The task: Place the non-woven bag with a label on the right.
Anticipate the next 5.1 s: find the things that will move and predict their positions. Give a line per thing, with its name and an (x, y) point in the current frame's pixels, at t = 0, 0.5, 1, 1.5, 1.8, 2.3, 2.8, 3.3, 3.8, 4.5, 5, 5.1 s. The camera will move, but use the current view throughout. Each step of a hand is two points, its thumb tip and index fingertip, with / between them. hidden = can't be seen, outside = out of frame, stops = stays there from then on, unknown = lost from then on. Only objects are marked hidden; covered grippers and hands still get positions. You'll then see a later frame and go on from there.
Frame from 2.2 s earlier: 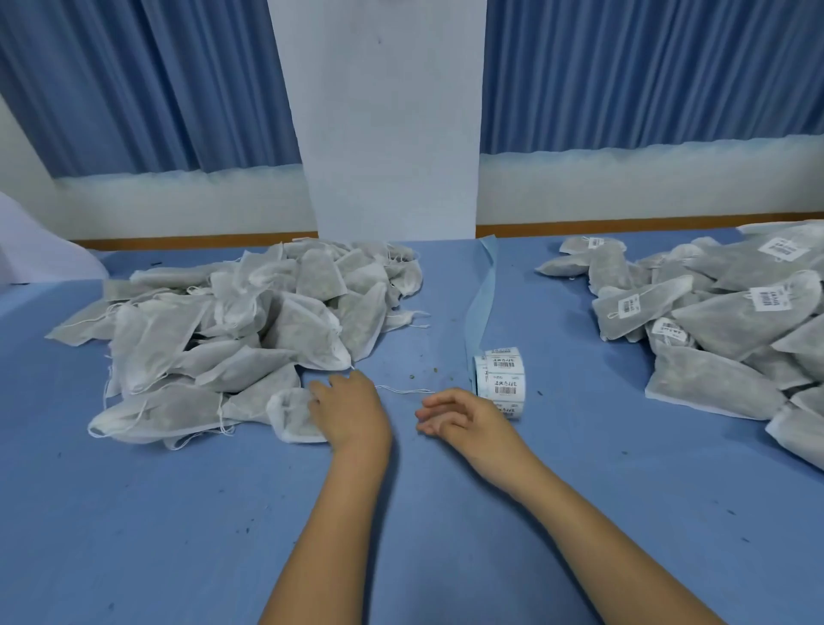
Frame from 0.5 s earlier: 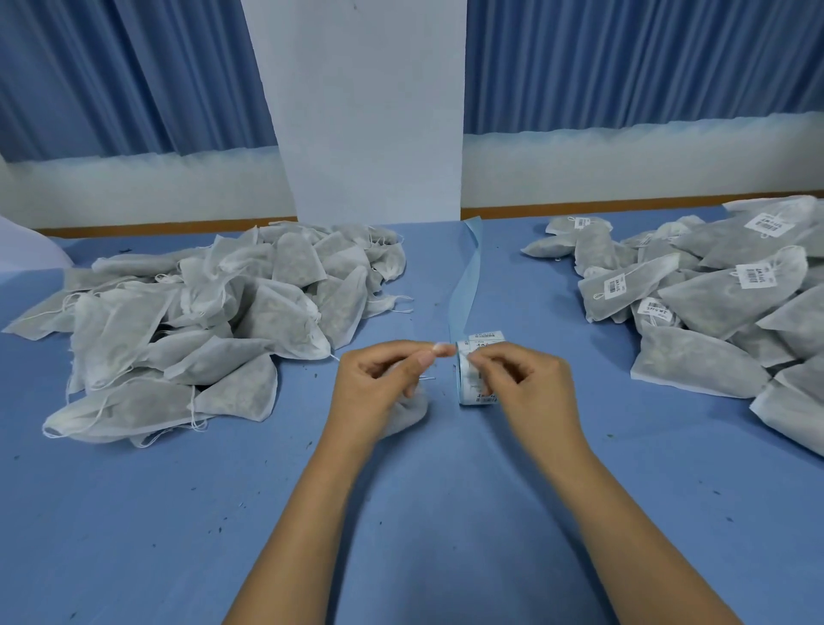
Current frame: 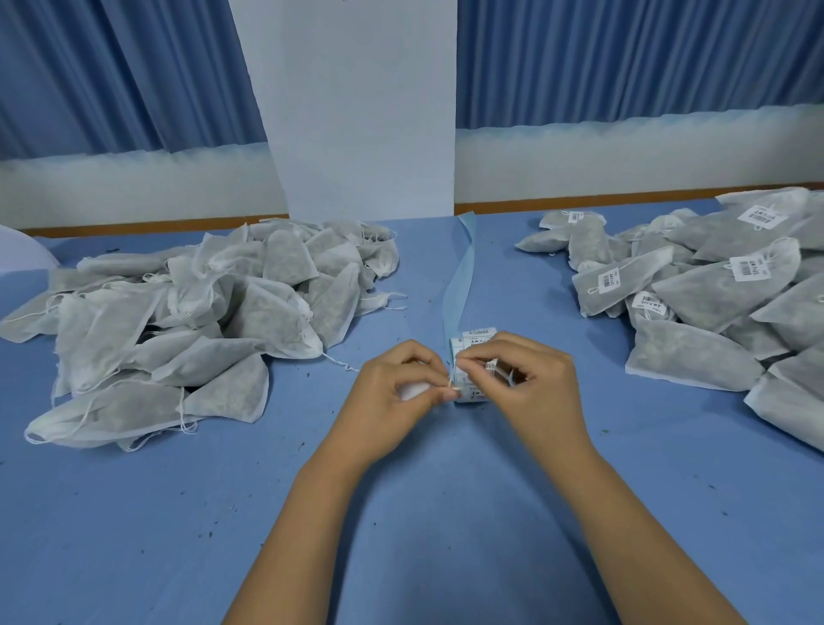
white non-woven drawstring bag: (412, 389) (406, 397) (415, 419) (410, 419) (404, 420) (397, 404) (377, 389) (415, 357) (396, 354) (445, 320) (444, 327) (444, 328)
roll of barcode labels: (472, 366) (472, 366) (472, 366) (472, 366) (472, 366) (472, 366) (472, 366) (472, 366) (476, 369) (477, 380) (473, 387) (472, 387)
left hand: (452, 391)/(453, 394) (437, 360)/(446, 365) (457, 368)/(460, 379) (440, 362)/(449, 377) (440, 359)/(451, 365) (420, 367)/(424, 367) (342, 327)/(363, 319) (415, 342)/(382, 300) (388, 355)/(404, 352) (466, 341)/(465, 327) (461, 349)/(458, 344) (459, 347)/(458, 345)
right hand: (465, 355)/(462, 362) (440, 371)/(446, 385) (451, 368)/(454, 379) (451, 364)/(454, 365) (477, 349)/(474, 358) (519, 322)/(504, 329) (407, 396)/(406, 403) (427, 380)/(429, 385) (483, 338)/(487, 334) (474, 339)/(471, 333) (468, 351)/(468, 345) (468, 350)/(471, 346)

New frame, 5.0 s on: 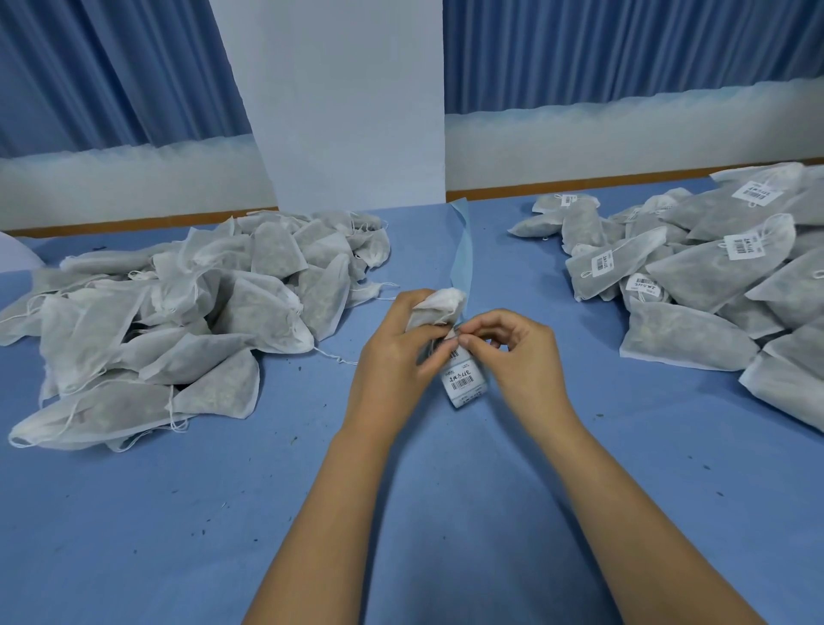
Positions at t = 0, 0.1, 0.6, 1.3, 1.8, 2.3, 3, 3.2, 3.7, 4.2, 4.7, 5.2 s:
white non-woven drawstring bag: (434, 316) (435, 316) (435, 320) (428, 329) (389, 340) (381, 341) (429, 351) (430, 355) (440, 352) (446, 359) stops
roll of barcode labels: (462, 376) (461, 376) (460, 379) (458, 379) (454, 376) (467, 353) (466, 336) stops
white barcode label: hidden hidden hidden (443, 350) (410, 326) (383, 309) (451, 344) (454, 346) (465, 329) (446, 350) (440, 345) (440, 345)
left hand: (452, 337)/(449, 333) (449, 336)/(449, 333) (452, 343)/(449, 336) (448, 351)/(446, 342) (390, 321)/(400, 323) (356, 310)/(370, 309) (432, 333)/(437, 335) (434, 337)/(439, 339) (432, 325)/(439, 312) (455, 354)/(448, 299) (467, 371)/(450, 299) (458, 352)/(451, 299)
right hand: (460, 340)/(459, 333) (459, 339)/(462, 334) (457, 343)/(457, 340) (458, 351)/(451, 350) (464, 354)/(456, 356) (491, 323)/(474, 309) (456, 331)/(459, 315) (460, 330)/(462, 320) (478, 322)/(484, 329) (455, 343)/(447, 343) (471, 346)/(452, 349) (451, 345)/(450, 341)

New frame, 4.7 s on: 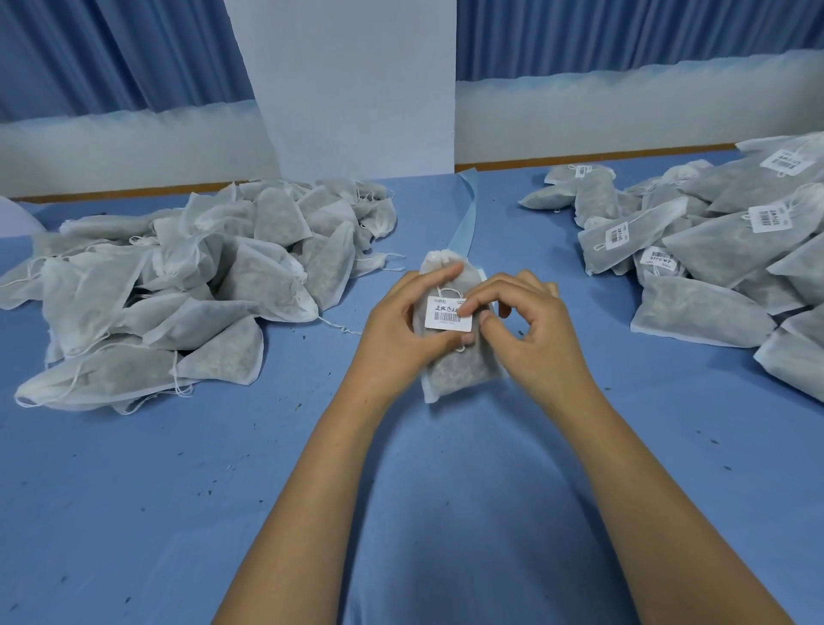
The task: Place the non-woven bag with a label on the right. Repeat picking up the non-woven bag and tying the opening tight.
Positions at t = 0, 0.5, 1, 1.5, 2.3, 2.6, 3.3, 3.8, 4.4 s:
white non-woven drawstring bag: (453, 335) (452, 333) (452, 328) (486, 321) (663, 191) (672, 196) stops
white non-woven drawstring bag: (268, 280) (268, 280) (268, 280) (268, 280) (268, 280) (268, 280) (268, 280) (338, 336) (417, 363)
white barcode label: (448, 313) (448, 313) (451, 315) (489, 309) (728, 160) hidden hidden hidden hidden
left hand: (474, 341)/(459, 266) (466, 321)/(460, 266) (458, 300)/(428, 230) (487, 277)/(457, 253) (622, 226)/(586, 224) (608, 262)/(630, 271) (326, 331)/(335, 314) (395, 314)/(399, 308) (440, 320)/(443, 332)
right hand: (480, 315)/(461, 318) (460, 314)/(459, 309) (460, 304)/(480, 292) (497, 312)/(508, 301) (687, 228)/(672, 226) (591, 292)/(578, 284) (415, 367)/(386, 360) (409, 315)/(396, 298) (496, 287)/(485, 289)

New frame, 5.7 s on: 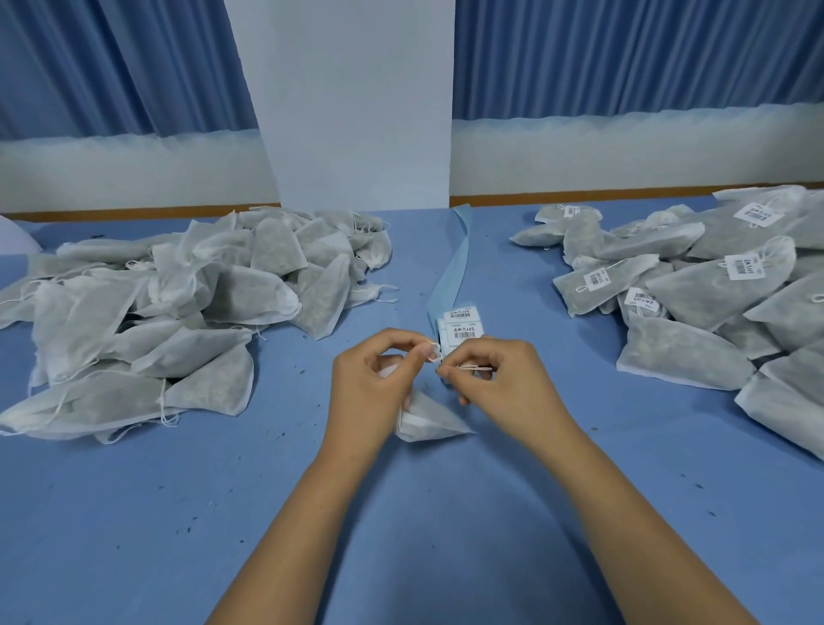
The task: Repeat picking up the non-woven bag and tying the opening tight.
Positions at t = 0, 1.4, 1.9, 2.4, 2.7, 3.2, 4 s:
white non-woven drawstring bag: (425, 415) (416, 429) (398, 399) (374, 378) (397, 366) (389, 359) (435, 329)
roll of barcode labels: (461, 332) (461, 332) (461, 332) (461, 332) (461, 332) (460, 345) (456, 367)
left hand: (426, 345)/(433, 351) (423, 342)/(427, 370) (366, 333)/(385, 307) (341, 317)/(334, 272) (379, 320)/(365, 294) (382, 342)/(365, 329) (451, 337)/(450, 323)
right hand: (442, 371)/(442, 379) (501, 319)/(496, 326) (456, 335)/(452, 343) (404, 386)/(401, 393) (424, 367)/(423, 373) (470, 324)/(481, 313) (459, 335)/(464, 333)

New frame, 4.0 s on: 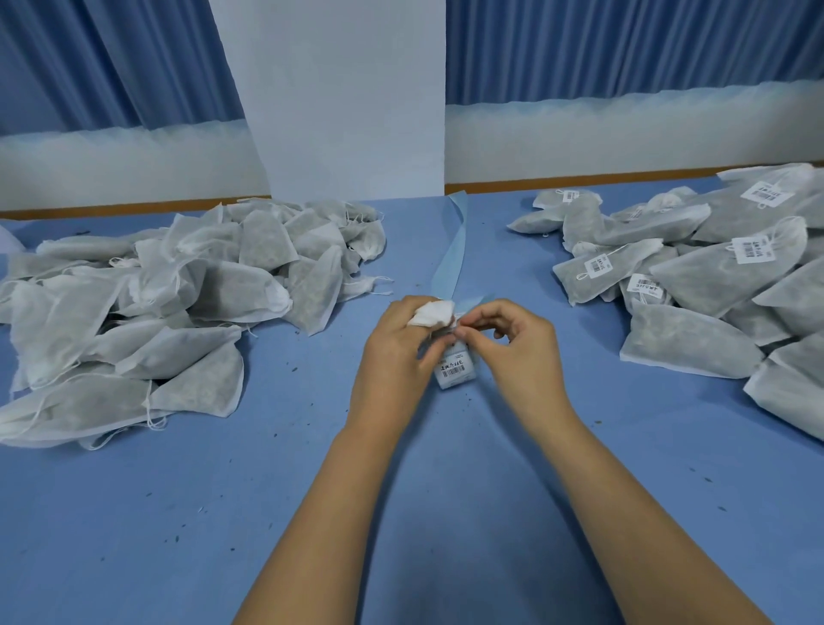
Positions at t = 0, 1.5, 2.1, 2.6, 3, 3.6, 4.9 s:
white non-woven drawstring bag: (431, 322) (432, 372) (445, 363) (448, 368) (450, 363) (441, 355) (461, 343)
roll of barcode labels: (453, 362) (456, 328) stops
white barcode label: (451, 334) (443, 346) (453, 335) (442, 344) (450, 340) (443, 336) (467, 322)
left hand: (448, 331)/(446, 316) (434, 326)/(441, 322) (457, 365)/(455, 295) (467, 373)/(463, 296) (444, 359)/(460, 298) (434, 329)/(441, 279) (463, 321)/(437, 287)
right hand: (455, 328)/(461, 326) (453, 335)/(454, 339) (473, 331)/(466, 324) (449, 348)/(456, 348) (455, 341)/(461, 342) (443, 340)/(466, 321) (478, 361)/(480, 356)

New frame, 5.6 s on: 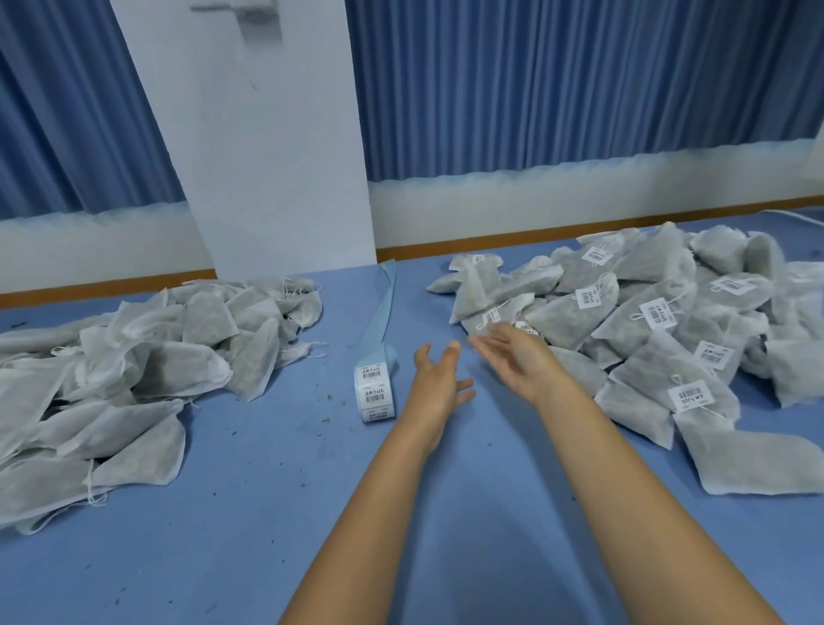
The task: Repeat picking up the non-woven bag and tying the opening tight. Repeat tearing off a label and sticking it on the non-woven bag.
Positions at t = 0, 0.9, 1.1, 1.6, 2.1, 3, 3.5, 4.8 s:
white non-woven drawstring bag: (254, 358) (254, 358) (270, 358) (319, 396) (320, 411) (296, 424) (306, 442) (297, 457)
left hand: (455, 343)/(430, 340) (272, 391)/(258, 368) (278, 384)/(256, 351) (338, 413)/(328, 412) (353, 406)/(354, 382) (329, 391)/(337, 384) (353, 420)/(349, 422) (338, 385)/(336, 398)
right hand: (486, 324)/(482, 328) (335, 436)/(318, 441) (333, 436)/(318, 444) (356, 399)/(342, 348) (346, 399)/(341, 401) (339, 414)/(333, 420) (365, 387)/(358, 388) (336, 387)/(347, 391)

